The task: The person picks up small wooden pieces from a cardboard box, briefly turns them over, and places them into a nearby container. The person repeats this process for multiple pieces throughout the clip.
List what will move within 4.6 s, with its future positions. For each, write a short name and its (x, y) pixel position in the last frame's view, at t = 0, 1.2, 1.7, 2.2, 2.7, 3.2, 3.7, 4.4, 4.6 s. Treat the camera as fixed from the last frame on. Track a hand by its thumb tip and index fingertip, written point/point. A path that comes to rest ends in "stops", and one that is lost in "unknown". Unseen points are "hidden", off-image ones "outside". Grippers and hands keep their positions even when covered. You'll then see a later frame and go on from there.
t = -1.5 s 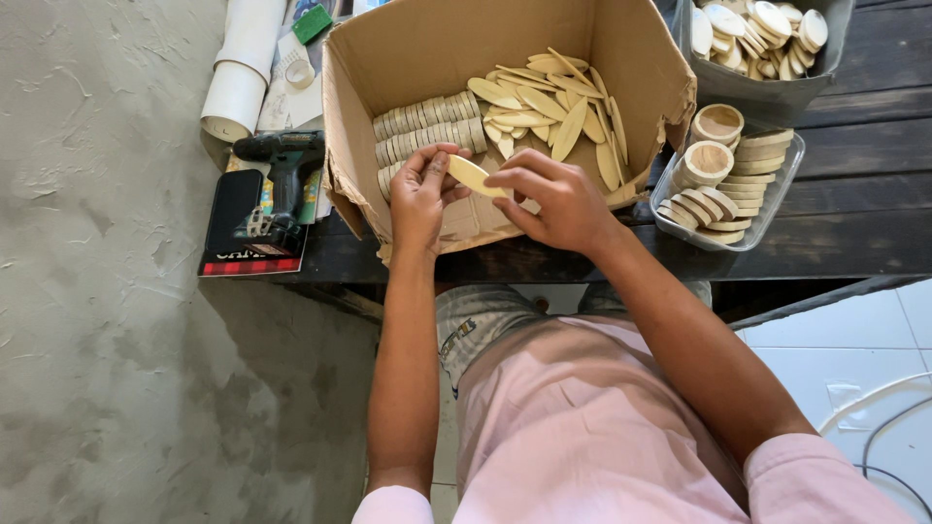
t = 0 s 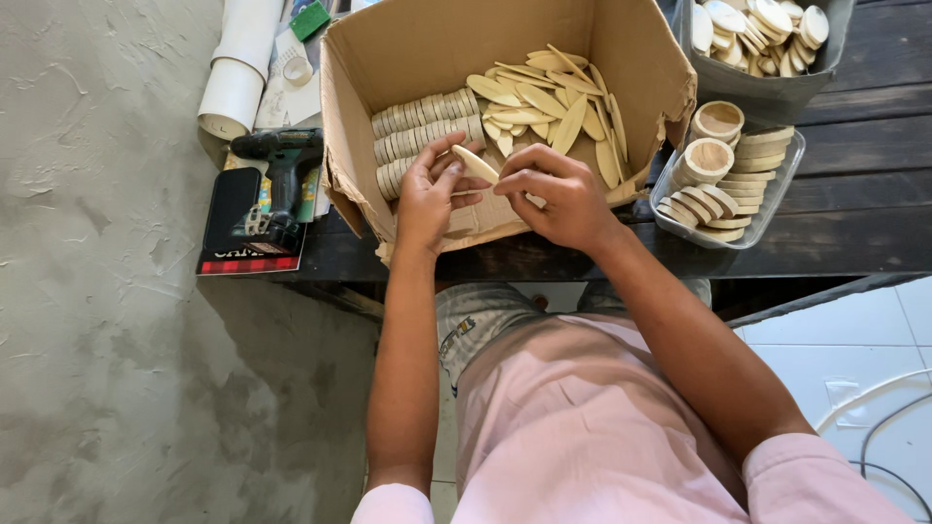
left hand: (456, 169)/(461, 136) (488, 170)/(473, 151) (443, 151)/(459, 145) (448, 152)/(465, 156) (455, 156)/(470, 161) (451, 158)/(467, 158) (455, 157)/(468, 153) (462, 168)/(461, 144) (464, 168)/(463, 143)
right hand: (505, 180)/(494, 194) (501, 172)/(491, 160) (506, 176)/(501, 164) unknown

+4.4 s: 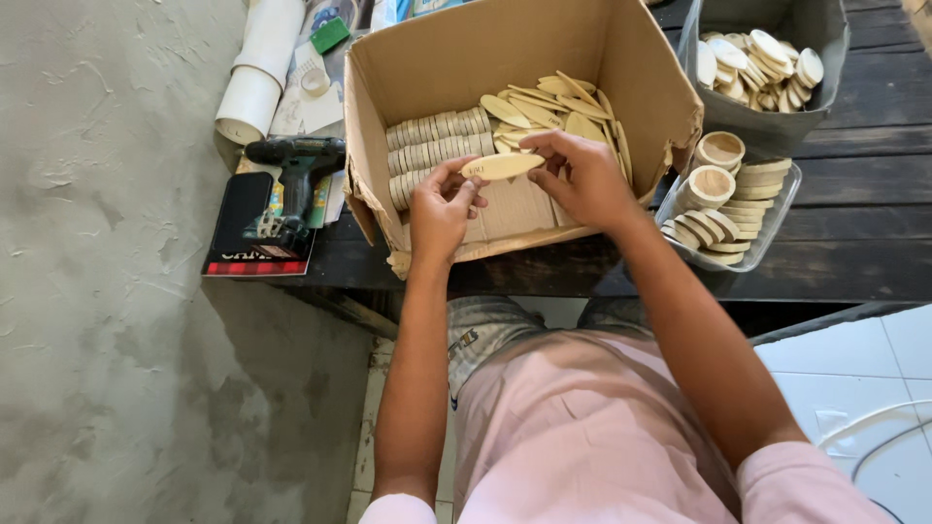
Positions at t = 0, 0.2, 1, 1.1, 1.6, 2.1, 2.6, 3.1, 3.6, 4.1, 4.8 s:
flat oval wooden piece: (502, 166) (503, 168) (500, 181) (501, 185) (503, 179) (508, 188) (508, 187) (511, 173) (531, 170) (539, 175) (499, 163)
left hand: (475, 181)/(476, 158) (478, 181)/(478, 157) (486, 187)/(482, 147) (489, 189)/(486, 149) (486, 199)/(494, 156) (487, 197)/(500, 156) (490, 195)/(500, 157) (485, 192)/(489, 156) (533, 198)/(526, 170) (544, 195)/(541, 171) (487, 166)/(484, 140)
right hand: (532, 177)/(523, 147) (533, 173)/(527, 151) (512, 206)/(521, 201) (505, 215)/(518, 205) (508, 216)/(512, 196) (508, 220)/(526, 206) (508, 215)/(530, 210) (525, 183)/(528, 172) (543, 155)/(522, 141) (538, 175)/(514, 156) (527, 192)/(522, 177)

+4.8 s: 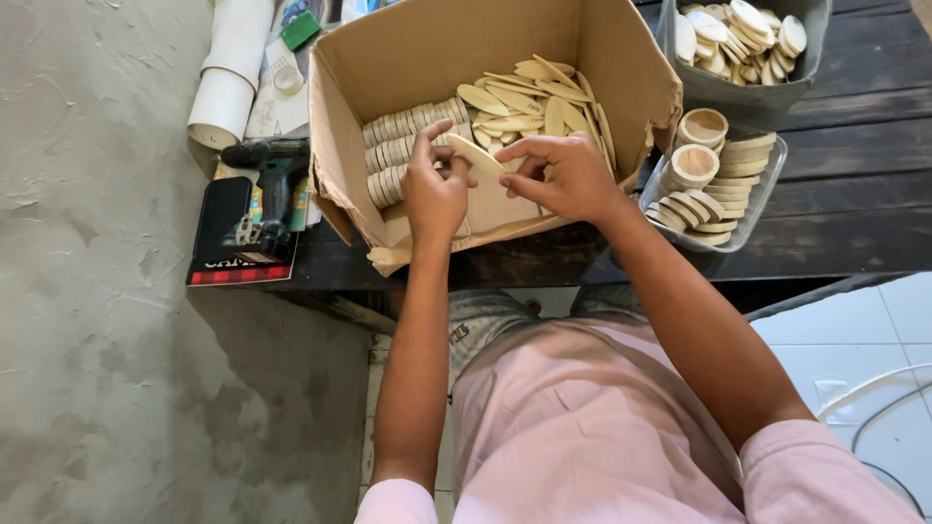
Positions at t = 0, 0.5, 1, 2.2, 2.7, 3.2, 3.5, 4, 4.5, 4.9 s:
flat oval wooden piece: (473, 154) (495, 168) (578, 85) hidden hidden hidden hidden hidden hidden hidden
flat oval wooden piece: hidden hidden hidden hidden hidden (496, 140) (500, 152) (494, 155) (492, 186) (494, 177)
left hand: (462, 158)/(457, 131) (486, 171)/(491, 150) (459, 158)/(456, 125) (459, 164)/(464, 144) (460, 169)/(468, 148) (464, 178)/(449, 129) (473, 177)/(478, 140) (461, 172)/(468, 140) (473, 181)/(483, 146) (468, 181)/(477, 141)
right hand: (503, 183)/(498, 167) (504, 190)/(502, 168) (603, 96)/(613, 108) (565, 58)/(562, 61) (546, 161)/(561, 129) (532, 138)/(516, 125) (536, 143)/(517, 131) (524, 163)/(517, 145) (492, 216)/(499, 204) (495, 212)/(507, 200)

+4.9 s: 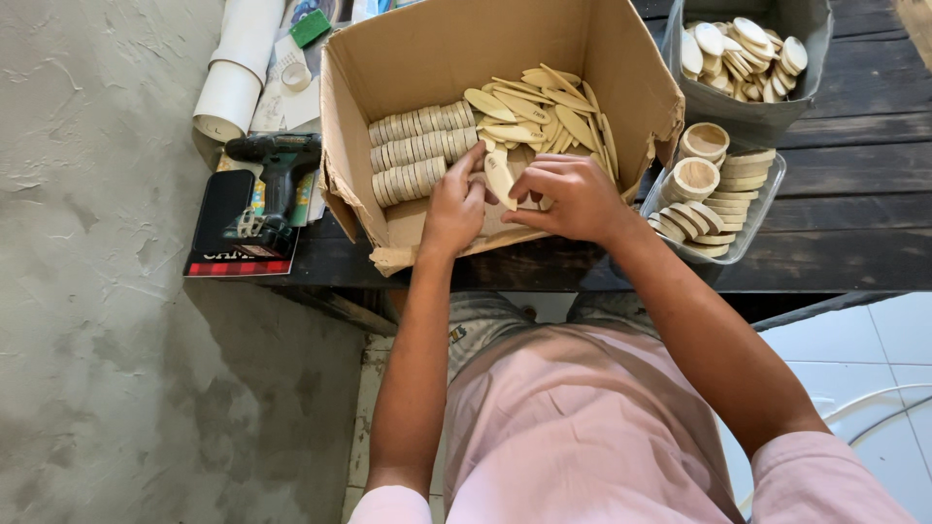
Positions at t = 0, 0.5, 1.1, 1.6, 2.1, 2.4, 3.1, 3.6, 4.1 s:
flat oval wooden piece: (499, 179) (502, 184) (508, 181) (519, 162) (531, 165) (498, 148) (508, 162) (513, 143) (710, 19)
left hand: (474, 182)/(483, 144) (481, 182)/(496, 153) (490, 180)/(494, 148) (528, 189)/(515, 158) (547, 186)/(545, 157) (485, 146)/(477, 125) (495, 161)/(508, 162) (486, 155)/(497, 148) (478, 151)/(494, 151)
right hand: (500, 213)/(512, 202) (500, 216)/(519, 204) (508, 201)/(528, 198) (536, 159)/(514, 138) (546, 163)/(507, 132) (524, 171)/(518, 164) (514, 189)/(546, 202) (536, 159)/(555, 188) (771, 33)/(735, 94)

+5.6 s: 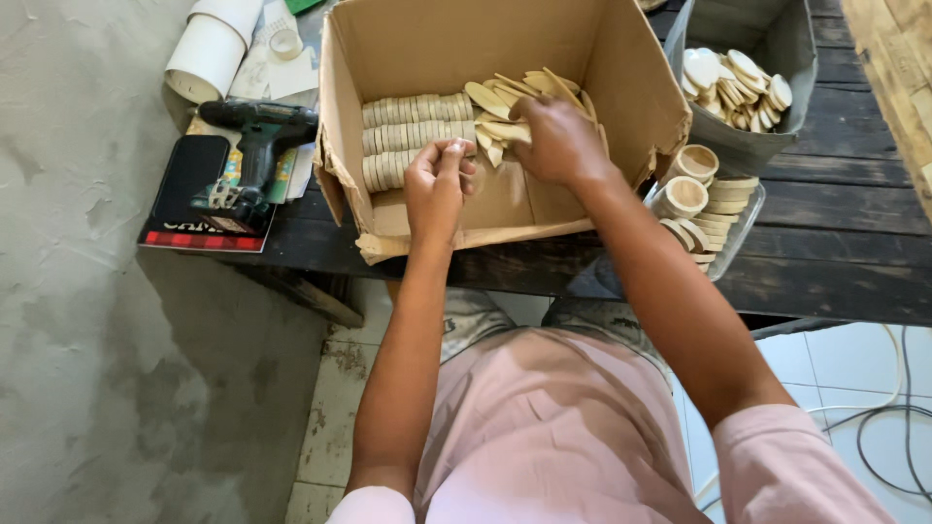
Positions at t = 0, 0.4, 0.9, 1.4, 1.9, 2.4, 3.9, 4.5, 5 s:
flat oval wooden piece: hidden hidden (519, 140) (500, 145) (501, 136) (498, 135) (492, 149) stops
left hand: (458, 144)/(474, 149) (458, 143)/(471, 146) (505, 171)/(497, 152) (478, 136)/(486, 127) (475, 146)/(483, 120) (469, 151)/(479, 123) (472, 147)/(491, 118) (478, 146)/(494, 115) (478, 145)/(487, 119)
right hand: (513, 142)/(517, 120) (528, 156)/(535, 152) (511, 159)/(520, 131) (518, 141)/(529, 103) (528, 139)/(523, 118) (529, 141)/(524, 119) (488, 183)/(510, 165) (488, 187)/(509, 174) (487, 183)/(516, 176)

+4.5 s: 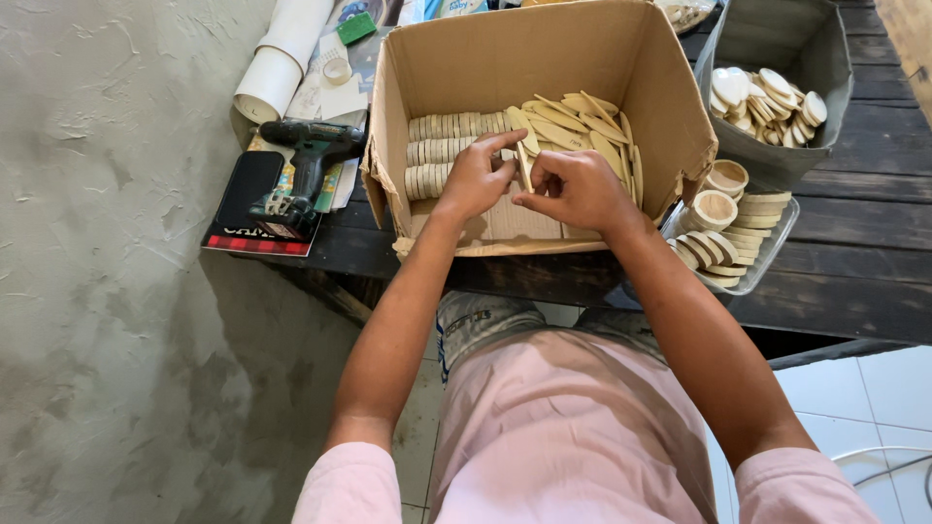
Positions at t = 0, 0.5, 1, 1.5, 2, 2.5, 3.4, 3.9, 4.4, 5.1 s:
flat oval wooden piece: (524, 166) (524, 162) (522, 166) (527, 148) (548, 163) (521, 152) (544, 138) (760, 27) hidden hidden
left hand: (510, 161)/(526, 132) (510, 160)/(519, 136) (504, 163)/(523, 139) (520, 159)/(524, 117) (553, 179)/(564, 147) (506, 138)/(509, 102) (516, 161)/(523, 137) (518, 167)/(520, 146) (489, 152)/(497, 144) (466, 146)/(472, 137)
right hand: (518, 198)/(538, 186) (517, 194)/(545, 188) (513, 198)/(550, 194) (541, 172)/(548, 160) (551, 174)/(547, 159) (529, 179)/(552, 186) (561, 133)/(575, 143) (773, 37)/(765, 20) (748, 88)/(731, 82) (519, 175)/(512, 121)

